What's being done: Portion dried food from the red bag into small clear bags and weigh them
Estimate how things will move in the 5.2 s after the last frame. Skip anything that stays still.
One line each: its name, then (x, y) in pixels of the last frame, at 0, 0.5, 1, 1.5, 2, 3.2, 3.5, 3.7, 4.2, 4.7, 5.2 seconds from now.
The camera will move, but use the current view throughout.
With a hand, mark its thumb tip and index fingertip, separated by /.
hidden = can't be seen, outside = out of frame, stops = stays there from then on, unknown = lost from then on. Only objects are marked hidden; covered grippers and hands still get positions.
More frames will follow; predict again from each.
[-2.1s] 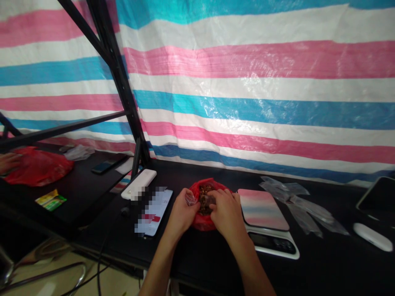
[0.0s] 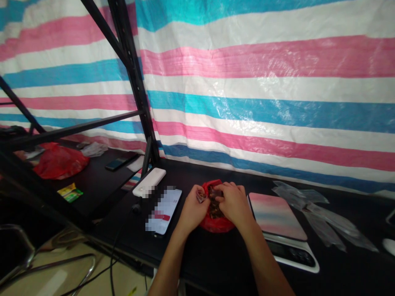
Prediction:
small clear plastic scoop cup: (215, 195) (228, 198) (211, 195) (211, 197) (209, 197) (218, 203) hidden hidden hidden hidden (223, 198)
small clear zip bag: (201, 197) (201, 196) (207, 201) (205, 201) (204, 202) (200, 193) (215, 198) (223, 198) (224, 208) (221, 198) (269, 210)
left hand: (206, 200)/(206, 196) (208, 195)/(206, 193) (212, 200)/(212, 193) (212, 201)/(212, 194) (209, 200)/(210, 195) (206, 196)/(197, 181) (227, 202)/(205, 175) (223, 196)/(214, 186) (225, 209)/(228, 200) (222, 199)/(220, 188) (224, 203)/(223, 189)
right hand: (220, 197)/(213, 192) (228, 199)/(221, 190) (220, 199)/(207, 188) (220, 198)/(208, 190) (220, 199)/(206, 191) (209, 199)/(205, 198) (223, 191)/(218, 189) (231, 187)/(229, 180) (229, 194)/(222, 194) (230, 189)/(227, 184) (273, 190)/(269, 184)

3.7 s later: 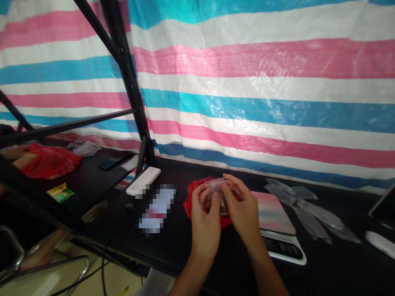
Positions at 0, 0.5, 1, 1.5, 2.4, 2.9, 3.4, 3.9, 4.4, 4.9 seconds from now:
small clear zip bag: (215, 195) (217, 205) (214, 195) (260, 206) (269, 213) (269, 212) (269, 212) (248, 193) (225, 199) (226, 199)
left hand: (215, 193)/(207, 183) (217, 205)/(221, 197) (214, 196)/(213, 185) (216, 200)/(216, 186) (218, 200)/(226, 196) (216, 199)/(224, 197) (212, 199)/(220, 197) (234, 199)/(233, 190) (218, 190)/(223, 185) (221, 188)/(225, 191)
right hand: (223, 184)/(222, 177) (221, 191)/(215, 191) (222, 186)/(220, 182) (263, 187)/(261, 181) (293, 193)/(286, 192) (265, 198)/(272, 198) (259, 201)/(271, 199) (248, 190)/(249, 190) (229, 189)/(226, 189) (231, 190)/(230, 193)

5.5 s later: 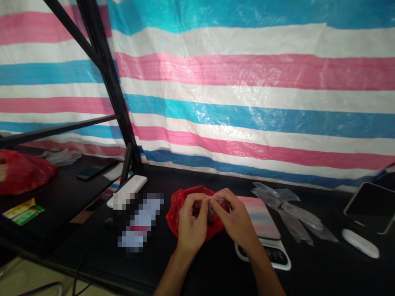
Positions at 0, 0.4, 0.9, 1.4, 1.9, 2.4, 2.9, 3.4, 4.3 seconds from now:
red plastic bag of dried food: (194, 212) (194, 212) (194, 212) (194, 212) (194, 212) (197, 216) (199, 212) (202, 208) (200, 207)
small clear plastic scoop cup: hidden (200, 202) (200, 203) (202, 203) (207, 202) (210, 202) (210, 199) (222, 208) (205, 205)
small clear zip bag: (211, 208) (235, 176) (233, 190) stops
small clear zip bag: hidden hidden (260, 189) (246, 175) (192, 196) (176, 204) (181, 205) (176, 203) (182, 202)
left hand: (207, 198)/(209, 199) (190, 200)/(197, 190) (184, 200)/(191, 196) (196, 198)/(201, 198) (194, 192)/(189, 187) (184, 206)/(176, 195) (187, 217)/(180, 201) (183, 212)/(175, 197) (190, 200)/(185, 196)
right hand: (211, 199)/(211, 202) (239, 181)/(239, 180) (259, 192)/(254, 187) (255, 188)/(248, 182) (207, 200)/(200, 204) (217, 207)/(206, 198) (218, 206)/(205, 195) (228, 216)/(219, 208) (206, 211)/(199, 202)

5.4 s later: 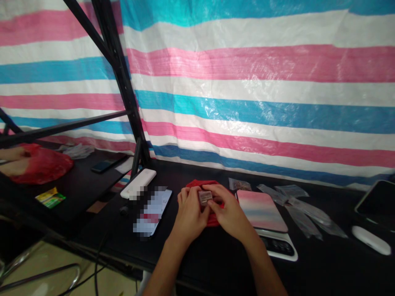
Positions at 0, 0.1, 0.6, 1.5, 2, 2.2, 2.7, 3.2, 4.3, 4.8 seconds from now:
small clear plastic scoop cup: (206, 197) (207, 193) (208, 192) (213, 190) (208, 196) (210, 195) (211, 190) (199, 198) (215, 193) (209, 195)
small clear zip bag: (200, 201) (200, 200) (202, 198) (186, 194) (190, 195) (186, 193) (194, 198) (196, 203) (194, 196) (187, 190)
left hand: (207, 202)/(204, 192) (207, 200)/(205, 190) (203, 200)/(206, 186) (191, 190)/(188, 193) (197, 196)/(194, 195) (197, 194)/(192, 194) (195, 194)/(196, 192) (197, 201)/(198, 194) (199, 196)/(195, 194) (197, 191)/(193, 191)
right hand: (211, 202)/(201, 189) (213, 199)/(202, 187) (214, 198)/(203, 184) (219, 194)/(208, 183) (214, 202)/(200, 192) (214, 202)/(202, 190) (213, 195)/(206, 184) (206, 202)/(194, 187) (219, 198)/(208, 187) (215, 201)/(202, 189)

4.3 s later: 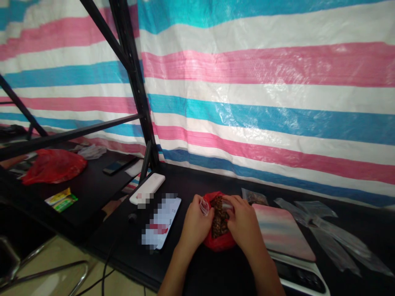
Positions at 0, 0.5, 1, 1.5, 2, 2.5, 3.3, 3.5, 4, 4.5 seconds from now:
red plastic bag of dried food: (218, 221) (216, 221) (219, 221) (219, 221) (219, 221) (217, 220) (215, 209) stops
small clear plastic scoop cup: (227, 205) (221, 207) (225, 205) (212, 208) (218, 199) (231, 205) (226, 202) (218, 206) (231, 208) (217, 211)
small clear zip bag: (204, 207) (198, 201) (199, 205) (206, 211) (202, 208) (199, 205) (195, 212) (203, 214) (195, 208) (191, 206)
left hand: (210, 208)/(206, 206) (209, 203)/(204, 202) (208, 203)/(206, 204) (211, 209)/(211, 206) (208, 205)/(206, 205) (203, 208)/(202, 205) (199, 207)/(192, 209) (203, 219)/(201, 213) (198, 211)/(197, 207) (198, 206)/(195, 206)
right hand: (232, 212)/(219, 198) (227, 214)/(214, 200) (226, 208)/(220, 196) (220, 210)/(207, 204) (223, 204)/(218, 191) (236, 209)/(225, 198) (233, 206)/(219, 195) (228, 217)/(212, 203) (241, 220)/(225, 202) (226, 221)/(209, 206)

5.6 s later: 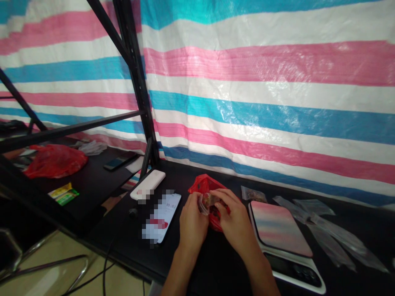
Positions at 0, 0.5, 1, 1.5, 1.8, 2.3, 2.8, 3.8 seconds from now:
small clear plastic scoop cup: (211, 198) (210, 200) (212, 198) (217, 195) (216, 204) (221, 204) (226, 203) (228, 205)
small clear zip bag: (203, 205) (203, 205) (207, 203) (199, 199) (197, 201) (218, 200) (283, 231) (282, 231)
left hand: (205, 202)/(205, 200) (205, 202)/(207, 199) (211, 201)/(208, 197) (205, 197)/(202, 194) (201, 196)/(194, 187) (224, 204)/(217, 194) (231, 206)/(230, 193) (224, 203)/(231, 201)
right hand: (220, 201)/(208, 193) (219, 202)/(206, 196) (222, 201)/(210, 194) (222, 198)/(217, 189) (208, 208)/(204, 200) (230, 194)/(229, 189) (283, 207)/(279, 200) (286, 214)/(284, 208)

